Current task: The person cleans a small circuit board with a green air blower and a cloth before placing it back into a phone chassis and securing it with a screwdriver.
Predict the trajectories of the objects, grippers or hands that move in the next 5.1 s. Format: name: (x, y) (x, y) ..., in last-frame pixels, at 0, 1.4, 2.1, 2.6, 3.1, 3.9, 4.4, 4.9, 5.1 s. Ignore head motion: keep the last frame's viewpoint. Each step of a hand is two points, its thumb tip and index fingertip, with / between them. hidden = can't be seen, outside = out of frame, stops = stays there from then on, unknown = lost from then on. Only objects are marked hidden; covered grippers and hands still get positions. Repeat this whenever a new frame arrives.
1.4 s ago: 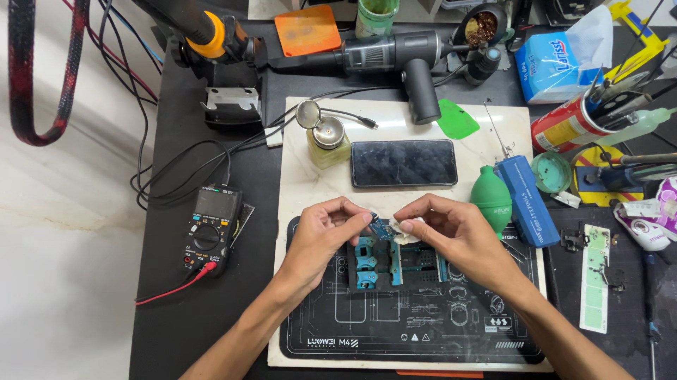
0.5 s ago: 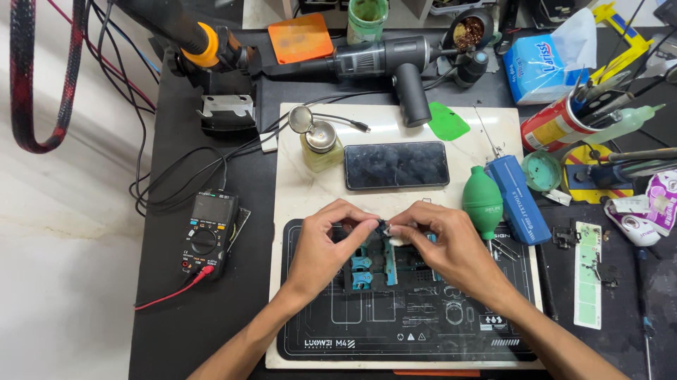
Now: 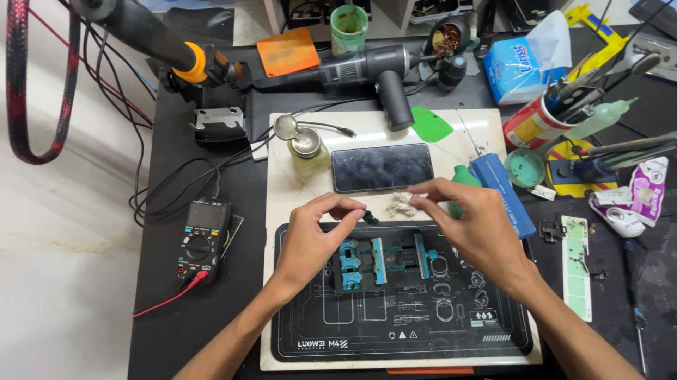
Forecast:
small blue circuit board: (369, 216) (497, 146) (434, 222) (419, 213) (405, 223) (400, 223) (396, 223) (400, 230) (407, 242)
black phone chassis with orange flex cable: (382, 168) (390, 171) (397, 236) (397, 232) (382, 242) (383, 274) (382, 275) (385, 280) (388, 288)
left hand: (360, 215)/(363, 207) (383, 181)/(400, 152) (401, 263)/(391, 270) (385, 241)/(358, 211) (374, 229)/(378, 199) (391, 247)/(402, 226) (392, 246)/(403, 231) (393, 252)/(402, 238) (398, 261)/(399, 250)
right hand: (417, 205)/(410, 187) (507, 157)/(499, 154) (447, 225)/(444, 226) (429, 213)/(421, 215) (417, 225)/(407, 223) (421, 228)/(415, 210) (413, 239)/(408, 216) (421, 228)/(410, 211) (414, 231)/(401, 223)

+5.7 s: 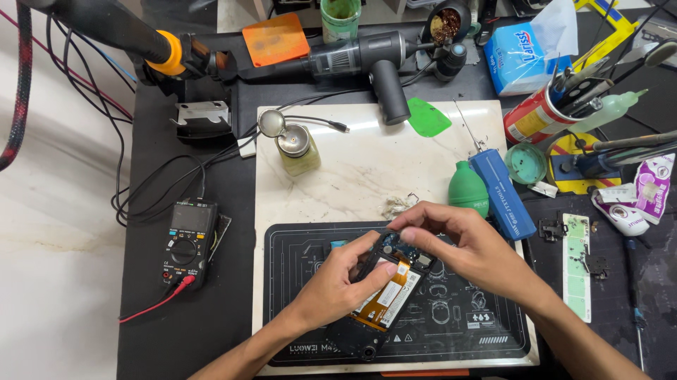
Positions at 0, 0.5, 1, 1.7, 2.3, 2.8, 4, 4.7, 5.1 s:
small blue circuit board: (399, 247) (385, 228) (385, 229) (385, 230) (381, 234) (379, 235) (379, 245) (377, 244) (373, 245)
black phone chassis with orange flex cable: (383, 294) (375, 281) (375, 282) (375, 285) (368, 288) (368, 288) (379, 290) (378, 288) (372, 289)
left hand: (393, 267)/(394, 257) (383, 251)/(392, 234) (384, 252)/(393, 235) (384, 253)/(393, 238) (370, 240)/(381, 230) (368, 240)/(378, 247) (379, 260)/(380, 262) (383, 254)/(380, 259) (379, 254)/(376, 260)
right hand: (406, 237)/(392, 230) (410, 243)/(404, 221) (407, 246)/(397, 223) (415, 249)/(397, 225) (407, 258)/(399, 237) (397, 250)/(386, 228) (397, 255)/(388, 244) (397, 255)/(388, 243) (392, 257)/(385, 245)

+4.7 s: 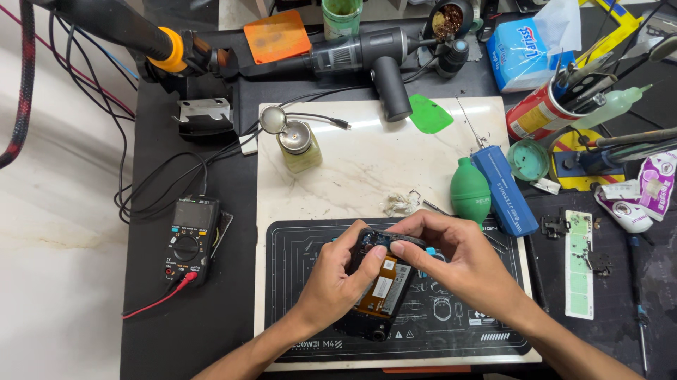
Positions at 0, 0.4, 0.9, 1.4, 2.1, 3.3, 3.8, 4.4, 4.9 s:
small blue circuit board: (377, 241) (373, 241) (372, 238) (370, 236) (362, 229) (294, 211) (310, 221) (326, 216) (327, 214)
black phone chassis with orange flex cable: (378, 285) (372, 286) (374, 282) (371, 281) (361, 278) (293, 275) (306, 282) (319, 267) (323, 258)
black and teal circuit board holder: (391, 265) (391, 265) (391, 265) (391, 265) (391, 265) (389, 194) (379, 161) (371, 145) outside
left hand: (383, 251)/(380, 255) (379, 250)/(376, 257) (375, 253)/(375, 253) (373, 247)/(370, 253) (360, 237)/(359, 246) (290, 215)/(298, 225) (308, 227)/(318, 231) (324, 221)/(332, 226) (325, 219)/(328, 224)
right hand: (397, 251)/(388, 239) (392, 254)/(385, 242) (392, 249)/(382, 237) (390, 251)/(379, 235) (386, 235)/(368, 220) (396, 235)/(389, 158) (379, 196)/(375, 132) (376, 177)/(366, 118) (236, 33)/outside

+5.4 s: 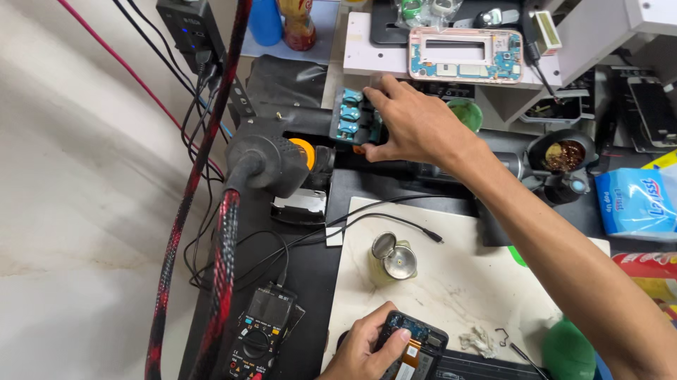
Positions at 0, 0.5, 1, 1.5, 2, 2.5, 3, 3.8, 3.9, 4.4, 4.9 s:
small blue circuit board: (409, 327) (413, 326) (411, 329) (408, 332) (407, 329) (401, 329) (401, 324) (399, 322) (399, 323) (407, 332) (518, 305)
black phone chassis with orange flex cable: (406, 362) (408, 366) (402, 376) outside outside outside (396, 378) (394, 375) (395, 378) outside (502, 376)
black and teal circuit board holder: (370, 119) (377, 118) (385, 130) stops
dark grey handheld vacuum: (476, 169) (476, 169) (476, 169) (472, 182) (544, 191) (603, 223) (625, 177) (627, 166) (631, 169) (620, 186) (620, 186)
left hand: (407, 334)/(404, 336) (408, 333)/(402, 339) (411, 337)/(407, 342) (409, 340)/(414, 339) (408, 337)/(415, 334) (401, 334)/(407, 333) (403, 332)/(408, 332) (399, 328)/(402, 331) (401, 331)/(404, 333) (407, 340)/(412, 340) (516, 314)/(525, 306)
right hand: (368, 154)/(370, 88) (375, 156)/(378, 93) (399, 162)/(405, 122) (436, 202)/(435, 161) (513, 205)/(558, 165) (576, 212)/(649, 178) (616, 166)/(668, 136) (598, 138)/(655, 125) (602, 140)/(655, 128) (616, 355)/(634, 371) outside/(494, 369)

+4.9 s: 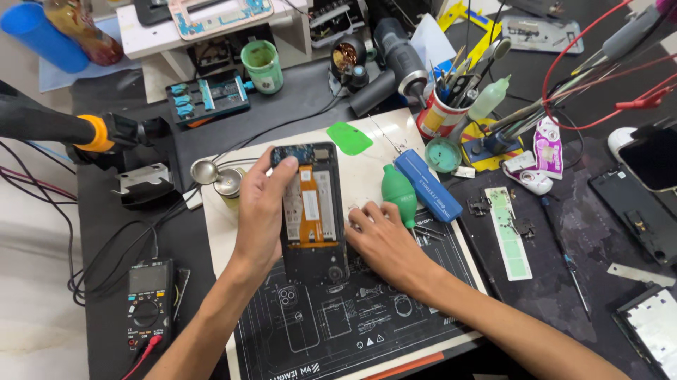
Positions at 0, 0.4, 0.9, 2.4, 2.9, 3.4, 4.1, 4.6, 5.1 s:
small blue circuit board: (293, 155) (284, 149) (342, 197) (367, 230) (435, 235) (436, 247) (434, 249) (460, 286) (450, 276)
black phone chassis with orange flex cable: (310, 213) (299, 207) (342, 248) (363, 272) (423, 282) (424, 289) (423, 289) (431, 319) (427, 315)
green rubber air blower: (399, 194) (399, 194) (425, 164) (481, 129) stops
left hand: (290, 161)/(302, 155) (282, 154)/(295, 150) (341, 199)/(351, 198) (366, 234)/(365, 242) (434, 240)/(439, 235) (435, 252)/(442, 252) (433, 252)/(435, 259) (458, 291)/(456, 296) (451, 280)/(452, 269)
right hand: (361, 241)/(349, 229) (377, 179)/(376, 153) (419, 180)/(431, 142) (525, 116)/(536, 114) (495, 219)/(498, 214) (531, 208)/(531, 199) (606, 212)/(607, 203) (591, 217)/(590, 207) (669, 227)/(668, 217)

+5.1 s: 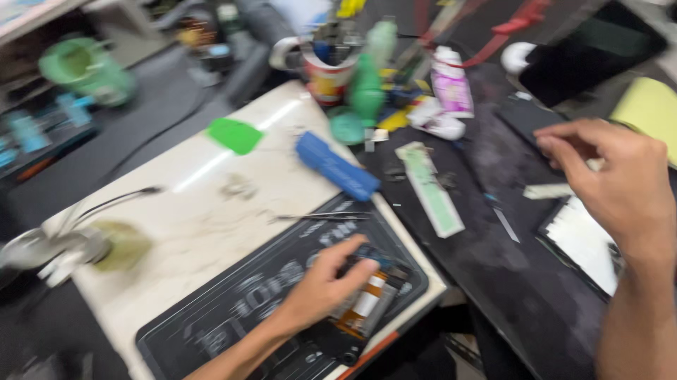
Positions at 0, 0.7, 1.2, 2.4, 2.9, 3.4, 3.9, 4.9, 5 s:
small blue circuit board: (372, 259) (471, 214) (497, 174) (464, 163) (487, 183) hidden hidden hidden hidden
black phone chassis with orange flex cable: (360, 309) (452, 269) (478, 229) (446, 217) (480, 237) (481, 237) (481, 235) (399, 276) (390, 277)
small black plastic cover plate: (557, 148) (557, 148) (557, 143) (551, 160) (513, 194) (506, 196) (509, 193) (410, 224) (399, 225)
left hand: (373, 265)/(374, 250) (468, 219)/(464, 229) (496, 178)/(497, 190) (464, 166)/(463, 160) (504, 202)/(501, 198) (508, 206)/(502, 198) (513, 204)/(504, 195) (397, 225)/(400, 236) (387, 228)/(389, 239)
right hand: (549, 144)/(547, 134) (580, 157)/(595, 141) (565, 160)/(574, 145) (556, 169)/(558, 157) (551, 206)/(531, 187) (544, 207)/(525, 184) (541, 210)/(526, 185) (451, 219)/(427, 229) (434, 225)/(418, 236)

